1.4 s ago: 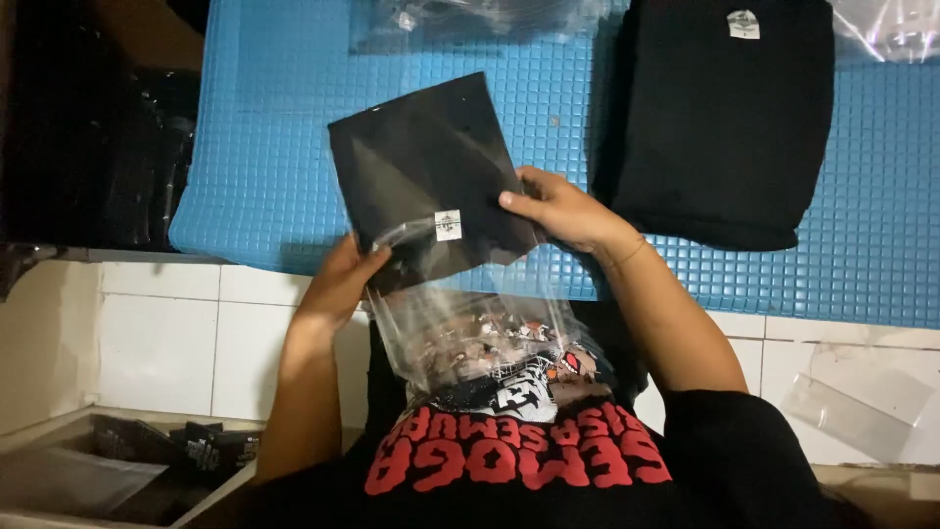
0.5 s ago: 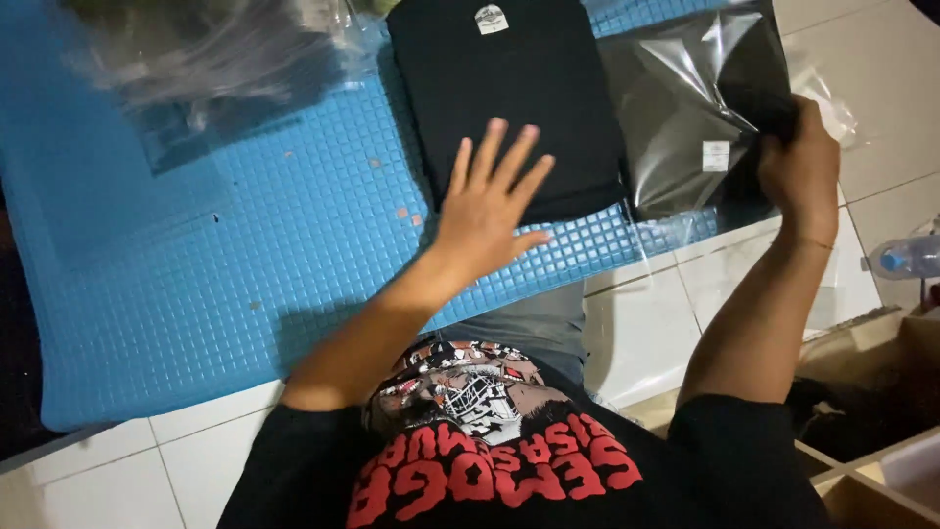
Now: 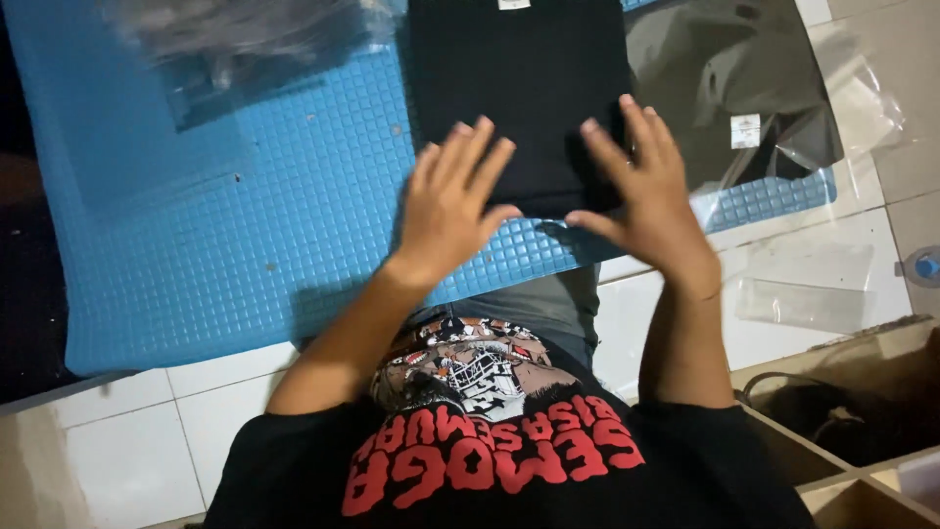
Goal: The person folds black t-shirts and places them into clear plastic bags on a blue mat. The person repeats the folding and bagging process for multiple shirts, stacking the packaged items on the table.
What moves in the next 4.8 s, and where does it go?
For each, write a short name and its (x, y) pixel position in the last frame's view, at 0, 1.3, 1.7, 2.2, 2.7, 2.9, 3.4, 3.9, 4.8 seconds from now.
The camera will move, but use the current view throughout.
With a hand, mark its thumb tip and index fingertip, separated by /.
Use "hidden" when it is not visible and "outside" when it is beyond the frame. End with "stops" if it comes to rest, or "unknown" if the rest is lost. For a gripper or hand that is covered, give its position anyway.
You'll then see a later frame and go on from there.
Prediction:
folded black t-shirt with white label: (521, 96) (303, 232) (317, 217) (339, 213) (351, 200) (348, 202) (335, 178) (335, 161) (332, 166)
clear plastic bag: (154, 125) (154, 125) (154, 125) (154, 125) (154, 125) (154, 125) (154, 125) (154, 125) (184, 129)
left hand: (519, 208)/(508, 143) (303, 246)/(283, 222) (357, 274)/(339, 206) (350, 207)/(344, 207) (300, 162)/(295, 168) (294, 228)/(272, 254) (306, 213)/(286, 217) (340, 186)/(336, 172) (163, 184)/(145, 196)
right hand: (566, 218)/(586, 130) (462, 205)/(466, 126) (489, 137)/(503, 98) (364, 155)/(390, 130) (376, 156)/(374, 94) (369, 168)/(392, 143) (383, 143)/(339, 98) (358, 219)/(381, 171) (378, 187)/(400, 180)

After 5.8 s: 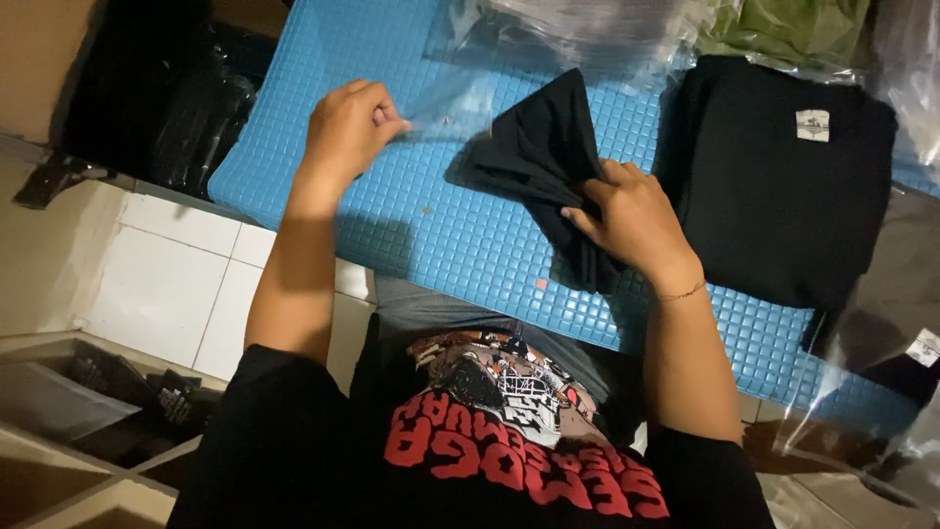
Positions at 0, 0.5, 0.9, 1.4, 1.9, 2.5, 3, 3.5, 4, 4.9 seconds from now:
folded black t-shirt with white label: (554, 165) (552, 164) (551, 164) (556, 161) (547, 169) (561, 151) (512, 229) (525, 189) (523, 162) (536, 194)
clear plastic bag: (411, 81) (265, 51) (342, 66) (400, 126) (387, 92) (407, 81) (430, 95) (421, 94) (489, 105) (578, 108)
left hand: (407, 126)/(386, 127) (223, 100)/(213, 77) (309, 144)/(309, 129) (438, 209)/(475, 205) (395, 170)/(388, 163) (392, 162)/(361, 128) (414, 144)/(408, 154) (471, 185)/(470, 157) (571, 238)/(570, 188) (503, 285)/(500, 190)
right hand: (567, 214)/(593, 206) (568, 212)/(596, 206) (574, 214)/(583, 197) (582, 212)/(589, 200) (576, 217)/(586, 207) (588, 202)/(579, 185) (545, 250)/(545, 253) (544, 225)/(559, 221) (554, 215)/(559, 209) (549, 194)/(544, 202)

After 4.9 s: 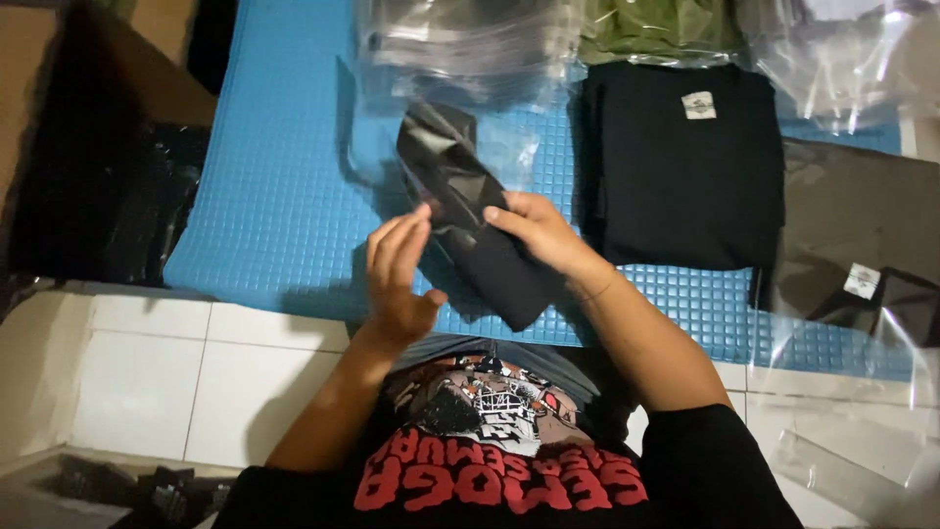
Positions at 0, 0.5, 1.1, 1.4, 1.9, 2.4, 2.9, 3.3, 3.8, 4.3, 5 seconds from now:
folded black t-shirt with white label: (473, 217) (494, 203) (527, 191) (532, 185) (532, 185) (524, 182) (455, 203) (447, 203) (464, 205) (469, 195) (478, 204)
clear plastic bag: (448, 140) (452, 136) (483, 127) (491, 135) (503, 158) (518, 167) (482, 206) (516, 242) (532, 229) (528, 213) (528, 221)
left hand: (448, 307)/(427, 221) (469, 296)/(453, 205) (471, 299)/(466, 212) (511, 333)/(526, 247) (521, 356)/(534, 266) (461, 318)/(450, 208) (415, 224)/(459, 190) (408, 233)/(430, 212) (313, 142)/(339, 131) (414, 135)/(417, 131) (430, 154)/(430, 133)
right hand: (484, 215)/(482, 223) (535, 213)/(531, 210) (556, 182)/(546, 176) (553, 186)/(544, 181) (539, 209)/(531, 205) (537, 210)/(532, 204) (476, 249)/(472, 227) (489, 251)/(485, 244) (485, 237)/(501, 208) (478, 219)/(492, 156) (498, 233)/(478, 214)

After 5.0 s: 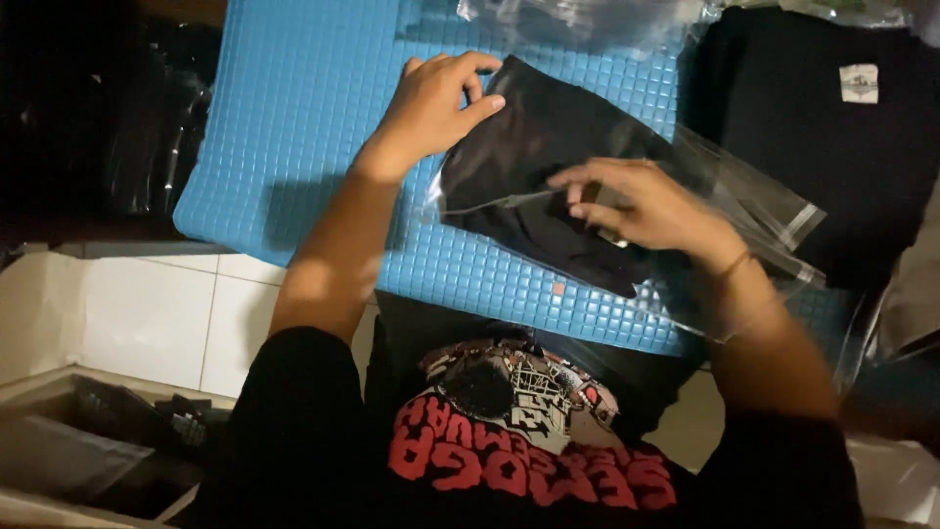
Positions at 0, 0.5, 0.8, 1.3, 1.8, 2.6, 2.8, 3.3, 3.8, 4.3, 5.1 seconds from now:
folded black t-shirt with white label: (551, 173) (544, 177) (538, 178) (544, 181) (552, 185) (562, 154) (561, 152) (552, 158) (549, 162) (538, 180) (536, 169)
clear plastic bag: (609, 203) (602, 213) (604, 214) (593, 214) (607, 217) (606, 200) (599, 200) (585, 208) (592, 207) (585, 217) (573, 202)
left hand: (498, 99)/(499, 71) (503, 106)/(502, 77) (500, 103)/(501, 74) (498, 101)/(501, 73) (498, 100)/(499, 72) (446, 103)/(440, 110) (435, 90)/(437, 102) (442, 93)/(435, 100) (442, 115)/(442, 113) (468, 115)/(467, 101) (494, 109)/(497, 67)
right hand: (573, 214)/(552, 187) (512, 235)/(488, 207) (483, 220)/(469, 203) (479, 244)/(439, 199) (478, 253)/(436, 221) (492, 148)/(474, 129) (471, 180)/(444, 134) (465, 190)/(440, 143) (482, 202)/(478, 118) (486, 197)/(480, 112) (558, 253)/(602, 159)

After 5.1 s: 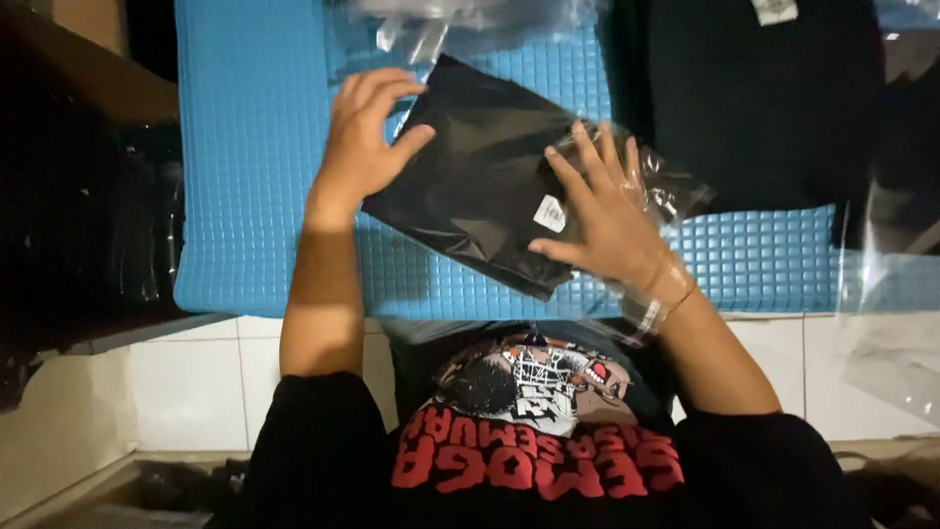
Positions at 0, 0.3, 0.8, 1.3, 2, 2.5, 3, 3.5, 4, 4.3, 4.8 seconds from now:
folded black t-shirt with white label: (485, 173) (502, 176) (509, 173) (479, 178) (426, 178) (515, 253) (833, 32) outside hidden hidden hidden
clear plastic bag: (529, 194) (545, 198) (546, 196) (516, 204) (445, 213) (525, 289) (825, 66) outside outside outside outside
folded black t-shirt with white label: (764, 91) (764, 91) (764, 91) (764, 91) (764, 91) (764, 91) (764, 91) (764, 91) (764, 91) (764, 91) (734, 132)
left hand: (431, 128)/(423, 90) (476, 166)/(483, 101) (478, 191)/(484, 93) (499, 282)/(507, 172) (405, 238)/(363, 216) (475, 298)/(460, 248) (675, 115)/(658, 18) (630, 93)/(635, 55) (640, 177)/(634, 106) (639, 166)/(637, 124) (603, 168)/(588, 140)
right hand: (526, 246)/(545, 147) (518, 293)/(491, 266) (554, 312)/(527, 247) (563, 276)/(549, 227) (525, 217)/(535, 186) (616, 280)/(593, 250) (901, 135)/outside outside unknown

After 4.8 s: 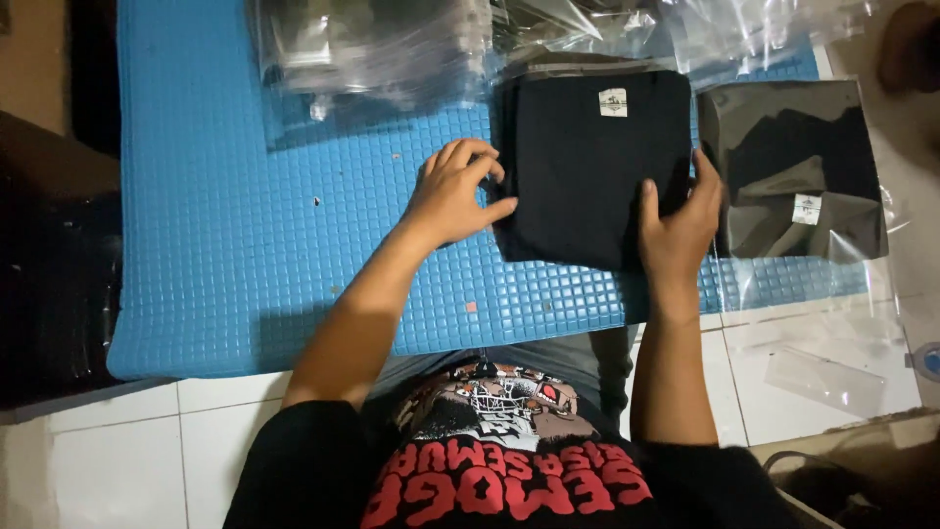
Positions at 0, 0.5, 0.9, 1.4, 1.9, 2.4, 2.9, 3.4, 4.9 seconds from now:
folded black t-shirt with white label: (599, 169) (613, 149) (616, 169) (619, 173) (605, 188) (581, 213) (575, 195) (541, 198) (435, 243)
stack of folded black t-shirts: (590, 173) (590, 173) (590, 173) (590, 173) (596, 189) (574, 212) (570, 198) (559, 190) (637, 166)
left hand: (512, 207)/(497, 185) (546, 241)/(534, 217) (524, 230)/(531, 223) (544, 234)/(543, 205) (517, 251)/(508, 246) (485, 242)/(473, 212) (500, 206)/(471, 166) (477, 212)/(460, 204) (468, 274)/(472, 214)
right hand: (645, 183)/(692, 154) (640, 222)/(649, 194) (611, 259)/(600, 203) (579, 279)/(591, 211) (596, 281)/(581, 232) (497, 329)/(517, 253) (546, 264)/(548, 216) (514, 173)/(530, 117) (513, 191)/(524, 155)

